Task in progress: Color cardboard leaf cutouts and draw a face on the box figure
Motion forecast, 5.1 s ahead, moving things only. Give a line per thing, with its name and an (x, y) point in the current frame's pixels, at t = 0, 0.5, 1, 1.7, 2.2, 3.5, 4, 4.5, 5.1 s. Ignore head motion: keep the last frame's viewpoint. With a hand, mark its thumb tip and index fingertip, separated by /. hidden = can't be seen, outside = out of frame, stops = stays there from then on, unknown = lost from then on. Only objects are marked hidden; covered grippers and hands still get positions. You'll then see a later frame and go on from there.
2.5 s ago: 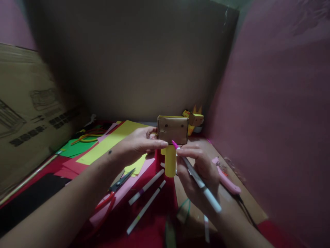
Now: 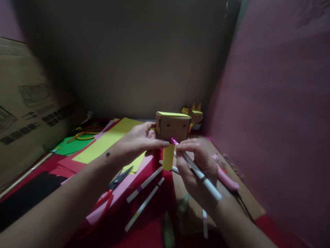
yellow cardboard box figure: (172, 132) (168, 130) (162, 129) (159, 134) (159, 134) (166, 134) (168, 136) stops
white marker with pink tip: (196, 170) (215, 168) (211, 161) (208, 160) (206, 159) (198, 140) (199, 142) (200, 140) (194, 137)
left hand: (174, 147)/(164, 133) (168, 142)/(161, 131) (159, 142)/(156, 129) (156, 145)/(157, 132) (156, 147)/(157, 131) (161, 139)/(158, 129) (160, 140)/(157, 127) (161, 146)/(157, 126) (166, 151)/(165, 131)
right hand: (179, 153)/(176, 152) (194, 148)/(194, 149) (193, 143)/(195, 141) (192, 145)/(191, 142) (191, 145)/(190, 142) (188, 130)/(188, 128) (187, 133)/(188, 129) (188, 132)/(190, 129) (184, 131)/(188, 126)

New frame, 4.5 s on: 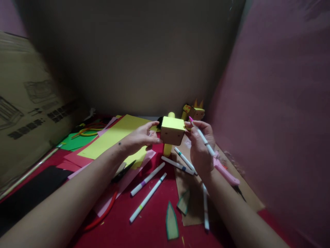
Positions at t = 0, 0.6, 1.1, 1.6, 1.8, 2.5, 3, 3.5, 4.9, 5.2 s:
white marker with pink tip: (202, 136) (196, 134) (195, 134) (217, 141) (214, 160) (192, 176) (182, 178) (177, 182) (148, 192) (148, 192)
white marker with teal band: (184, 159) (184, 159) (184, 159) (184, 159) (184, 159) (184, 159) (184, 159) (184, 159) (191, 154) (181, 164)
left hand: (164, 142)/(159, 123) (168, 147)/(167, 128) (164, 144)/(162, 128) (151, 147)/(152, 136) (154, 164)/(156, 146) (157, 190)/(164, 167) (155, 191)/(165, 169) (159, 197)/(168, 175) (159, 185)/(158, 184) (180, 190)/(175, 188)
right hand: (191, 129)/(193, 125) (186, 128)/(190, 123) (187, 128)/(189, 124) (207, 128)/(202, 128) (198, 149)/(196, 148) (177, 175)/(183, 181) (170, 181)/(175, 186) (165, 184)/(168, 186) (190, 162)/(191, 156) (175, 176)/(177, 167)

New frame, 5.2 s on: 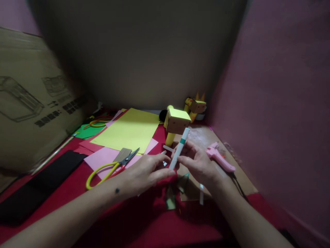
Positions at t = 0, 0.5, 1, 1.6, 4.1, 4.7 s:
yellow cardboard box figure: (176, 123) (180, 119) (180, 118) (174, 113) (171, 121) (171, 121)
white marker with teal band: (179, 149) (133, 123) (94, 118) hidden (98, 117) (98, 117)
left hand: (177, 170)/(173, 170) (134, 139)/(129, 149) (96, 122)/(90, 120) (122, 119)/(120, 118) (155, 125)/(153, 126) (151, 142)/(152, 140)
right hand: (172, 158)/(175, 151) (188, 124)/(192, 117) (184, 121)/(186, 121) (176, 121)/(185, 115) (176, 130)/(176, 127) (207, 160)/(198, 153)

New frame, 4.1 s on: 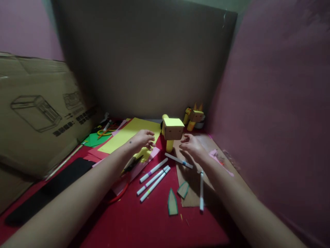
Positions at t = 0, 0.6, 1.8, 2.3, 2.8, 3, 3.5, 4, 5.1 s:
green-edged cardboard leaf cutout: (183, 189) (183, 189) (190, 179) (167, 133) (161, 110) (162, 110) (156, 112) (162, 131) (172, 170)
pink hot glue gun: (216, 156) (216, 156) (216, 156) (211, 160) (229, 144) (233, 130) (204, 123) (219, 154) (216, 164)
left hand: (157, 134)/(156, 135) (154, 150)/(155, 148) (187, 175)/(187, 179) (170, 136)/(165, 142) (164, 112)/(160, 115) (165, 111)/(162, 114) (160, 112)/(157, 115) (164, 135)/(163, 135) (173, 173)/(168, 170)
right hand: (177, 138)/(178, 136) (206, 167)/(198, 160) (200, 173)/(196, 170) (219, 168)/(210, 157) (223, 153)/(219, 151) (227, 139)/(225, 140) (201, 126)/(196, 132) (219, 158)/(217, 152) (222, 170)/(216, 153)

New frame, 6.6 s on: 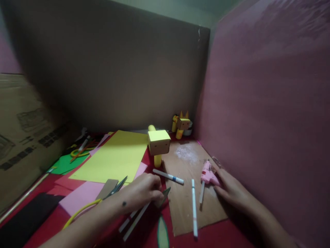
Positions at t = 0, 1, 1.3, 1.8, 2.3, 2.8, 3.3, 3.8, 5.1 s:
yellow cardboard box figure: (158, 144) (158, 142) (159, 140) (162, 142) (164, 143) (164, 144) stops
pink hot glue gun: (208, 174) (208, 175) (220, 166) (211, 170) (190, 179) stops
left hand: (162, 195)/(156, 194) (158, 152)/(151, 132) (158, 155)/(151, 132) (155, 157)/(155, 135) (151, 157)/(156, 136) (151, 158)/(157, 136) (151, 157)/(158, 137) stops
right hand: (215, 183)/(207, 163) (215, 181)/(209, 162) (223, 173)/(219, 162) unknown

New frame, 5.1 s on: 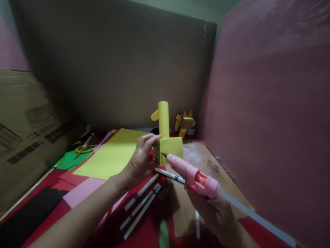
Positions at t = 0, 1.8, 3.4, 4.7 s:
pink hot glue gun: (193, 177) (201, 178) (211, 176) (202, 178)
right hand: (186, 187)/(175, 161) (193, 187)/(184, 162) (205, 185)/(194, 160) (197, 186)/(186, 162)

